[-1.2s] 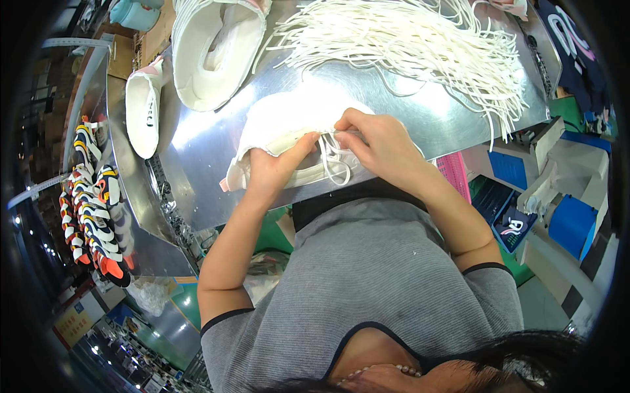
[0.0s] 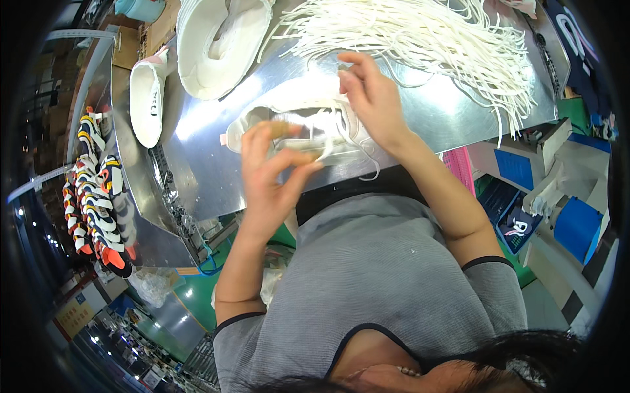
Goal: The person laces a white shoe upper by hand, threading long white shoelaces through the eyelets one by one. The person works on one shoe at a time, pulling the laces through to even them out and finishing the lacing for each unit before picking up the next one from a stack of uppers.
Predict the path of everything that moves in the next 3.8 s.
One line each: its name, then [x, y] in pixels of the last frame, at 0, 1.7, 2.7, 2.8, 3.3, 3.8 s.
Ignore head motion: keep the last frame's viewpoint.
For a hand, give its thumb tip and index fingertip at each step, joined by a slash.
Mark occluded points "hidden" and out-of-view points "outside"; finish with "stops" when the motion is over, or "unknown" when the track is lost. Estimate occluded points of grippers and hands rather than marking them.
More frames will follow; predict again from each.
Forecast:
white shoe upper: [303, 126] [309, 145] [320, 138] [314, 141] [308, 148] [313, 121]
white shoelace: [340, 133] [332, 152] [334, 147] [343, 148] [339, 153] hidden
small lacing hook tool: [344, 71] [342, 143] [375, 57] [355, 102] [357, 120] hidden
left hand: [308, 159]/[302, 155] [334, 164]/[320, 165] [337, 171]/[324, 161] [338, 171]/[318, 147] [320, 140]/[300, 123] [309, 145]/[294, 120]
right hand: [341, 76]/[342, 59] [343, 150]/[333, 141] [348, 72]/[337, 52] [330, 113]/[325, 107] [337, 131]/[338, 116] [320, 136]/[323, 124]

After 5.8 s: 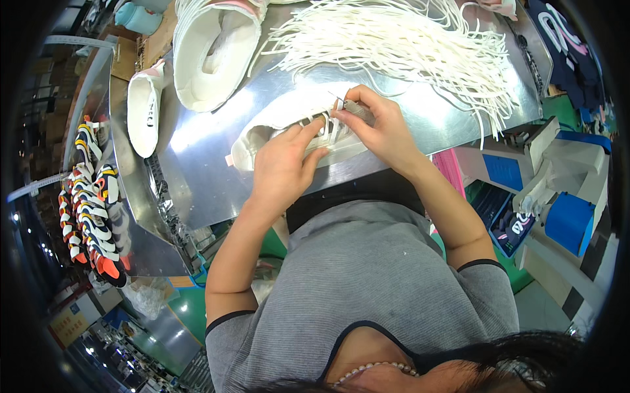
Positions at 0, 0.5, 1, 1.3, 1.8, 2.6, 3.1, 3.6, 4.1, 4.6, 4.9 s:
white shoe upper: [305, 128] [313, 129] [318, 123] [320, 128] [304, 139] [298, 157] [296, 157] [308, 150] [303, 146] [311, 143] [313, 136]
white shoelace: [327, 125] [334, 128] [337, 126] [337, 131] [319, 152] [327, 156] [321, 162] [325, 156] [329, 151] [326, 154] [329, 140]
small lacing hook tool: [354, 108] [354, 109] [365, 150] hidden hidden [354, 119] [334, 135] [346, 133] [357, 131] hidden hidden
left hand: [322, 151]/[318, 130] [336, 153]/[323, 144] [336, 146]/[320, 143] [344, 156]/[334, 153] [325, 166]/[321, 166] [323, 171]/[313, 148] [319, 150]/[297, 130] [311, 155]/[302, 134] [310, 145]/[291, 118] [318, 144]/[308, 116] [311, 133]/[306, 112]
right hand: [336, 115]/[341, 106] [336, 115]/[341, 106] [364, 155]/[368, 150] [349, 147]/[356, 146] [337, 157]/[332, 146] [333, 134]/[330, 125] [325, 138]/[327, 126] [318, 155]/[321, 145] [344, 133]/[342, 124] [335, 151]/[325, 143] [334, 167]/[324, 161]

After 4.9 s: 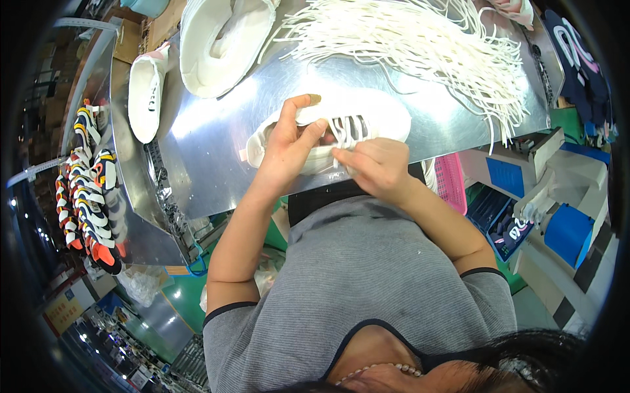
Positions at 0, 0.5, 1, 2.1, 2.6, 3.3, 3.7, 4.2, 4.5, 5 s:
white shoe upper: [328, 128] [322, 128] [326, 124] [304, 166] [138, 114] [143, 93] stops
white shoelace: [345, 133] [336, 128] [339, 125] [322, 158] [141, 132] [148, 98] stops
white shoe upper: hidden hidden hidden [229, 41] [229, 41] [212, 49] [267, 127] [280, 150] [288, 128] [287, 127]
white shoelace: hidden hidden hidden hidden hidden hidden [329, 27] [314, 145] [323, 136] [332, 145]
small lacing hook tool: hidden hidden [350, 152] hidden [345, 88] [324, 15] outside [331, 128] [343, 123] [344, 136]
left hand: [325, 124]/[320, 102] [322, 154]/[311, 136] [327, 153]/[317, 140] [287, 200]/[288, 177] [161, 86]/[151, 87] [179, 92]/[170, 94] [354, 160]/[348, 129] [275, 138]/[266, 145] [286, 113]/[317, 113] [308, 128]/[311, 119]
right hand: [346, 160]/[337, 154] [343, 166]/[329, 137] [353, 157]/[359, 151] [365, 117]/[356, 116] [339, 91]/[338, 82] [309, 28]/[296, 14] [326, 9]/outside [308, 132]/[305, 134] [317, 123]/[316, 130] [323, 143]/[325, 147]

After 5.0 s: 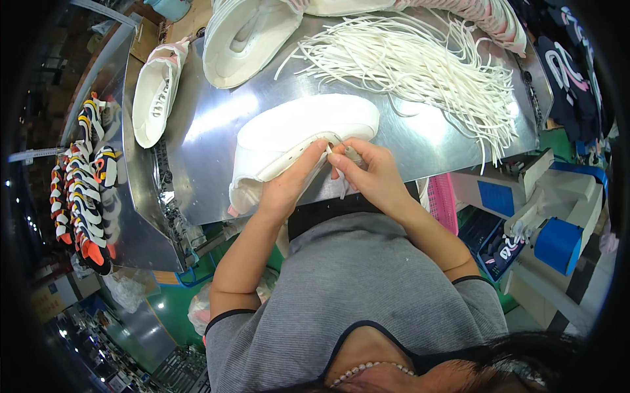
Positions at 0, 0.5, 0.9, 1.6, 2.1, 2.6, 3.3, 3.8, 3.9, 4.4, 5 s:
white shoe upper: [300, 142] [301, 148] [303, 148] [290, 145] [283, 109] [265, 76] [298, 141] [299, 141] [299, 141] [308, 147] [306, 150]
white shoelace: [340, 162] [337, 169] [338, 171] [328, 166] [326, 141] [363, 144] [334, 136] [326, 134] [326, 134] [329, 128] [347, 178]
small lacing hook tool: [351, 154] [355, 154] [360, 155] hidden hidden hidden [345, 119] [353, 159] [353, 159] [367, 139] [383, 116]
left hand: [320, 145]/[322, 138] [324, 153]/[323, 139] [327, 153]/[327, 139] [304, 149]/[315, 145] [298, 142]/[302, 129] [270, 108]/[273, 91] [328, 149]/[319, 149] [325, 147]/[317, 150] [325, 146]/[317, 151] [330, 159]/[334, 144] [336, 161]/[336, 167]
right hand: [333, 160]/[333, 164] [348, 158]/[349, 151] [351, 158]/[353, 153] [362, 136]/[367, 107] [328, 137]/[321, 140] [407, 236]/[407, 229] [330, 118]/[336, 105] [345, 160]/[350, 158] [346, 161]/[351, 159] [335, 156]/[342, 147] [354, 123]/[371, 106]

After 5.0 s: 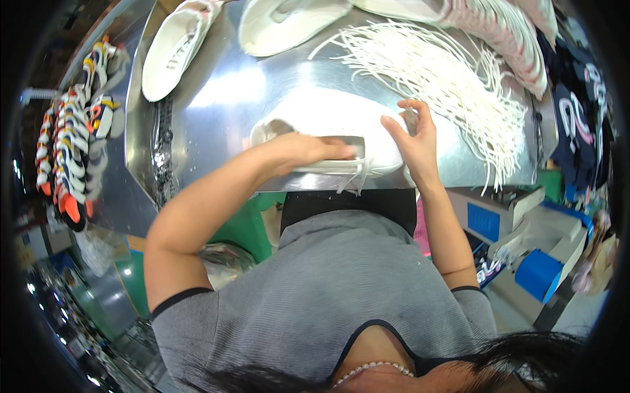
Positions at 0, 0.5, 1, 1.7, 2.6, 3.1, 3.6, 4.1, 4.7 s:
white shoe upper: [330, 136] [334, 137] [331, 126] [344, 121] [347, 115] [330, 132] [334, 131] [349, 138] [343, 136]
white shoelace: [361, 172] [360, 173] [335, 119] [360, 121] [388, 159] [358, 154] stops
small lacing hook tool: [408, 120] [406, 119] [412, 129] [404, 141] [418, 143] [374, 128] [382, 140] hidden hidden
left hand: [356, 152]/[350, 159] [360, 139]/[361, 136] [259, 122]/[256, 118] [325, 129]/[323, 128] [383, 127]/[381, 120] [340, 123]/[338, 131] [348, 133]/[343, 121] [351, 145]/[353, 133] [339, 172]/[340, 165]
right hand: [381, 120]/[398, 107] [382, 117]/[390, 117] [384, 133]/[398, 121] [383, 132]/[394, 139] [397, 140]/[393, 125] [359, 130]/[367, 108] [376, 139]/[379, 136] [355, 144]/[363, 132] [368, 118]/[374, 108]

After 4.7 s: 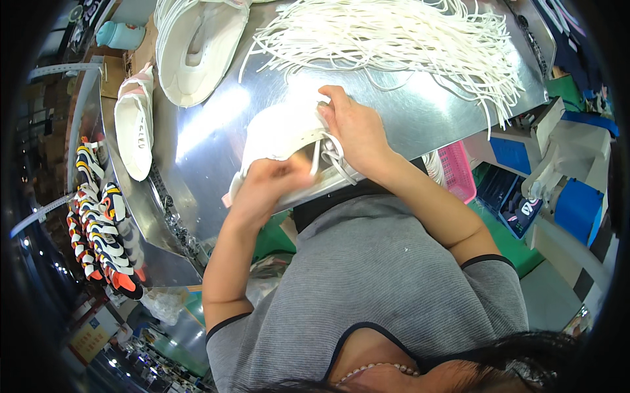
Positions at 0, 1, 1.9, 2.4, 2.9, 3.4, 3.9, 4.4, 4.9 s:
white shoe upper: [295, 147] [301, 140] [308, 151] [296, 165] [298, 161] [307, 150] [296, 135] [268, 130] [294, 132]
white shoelace: [328, 155] [319, 142] [318, 165] [319, 159] [324, 163] [333, 150] [319, 133] [315, 117] [319, 127]
small lacing hook tool: hidden [342, 165] [336, 152] [323, 130] [331, 150] [365, 148] [360, 137] [354, 125] [346, 120]
left hand: [308, 182]/[309, 173] [313, 166]/[298, 159] [332, 179]/[316, 175] [313, 155]/[284, 140] [310, 159]/[288, 143] [302, 152]/[285, 130] [305, 156]/[295, 144] [305, 159]/[297, 151] [314, 153]/[307, 132]
right hand: [321, 111]/[326, 95] [340, 172]/[343, 164] [328, 161]/[318, 145] [307, 143]/[303, 136] [329, 159]/[336, 150] [354, 153]/[363, 141] [338, 179]/[340, 172] [326, 137]/[327, 133] [326, 126]/[328, 118]

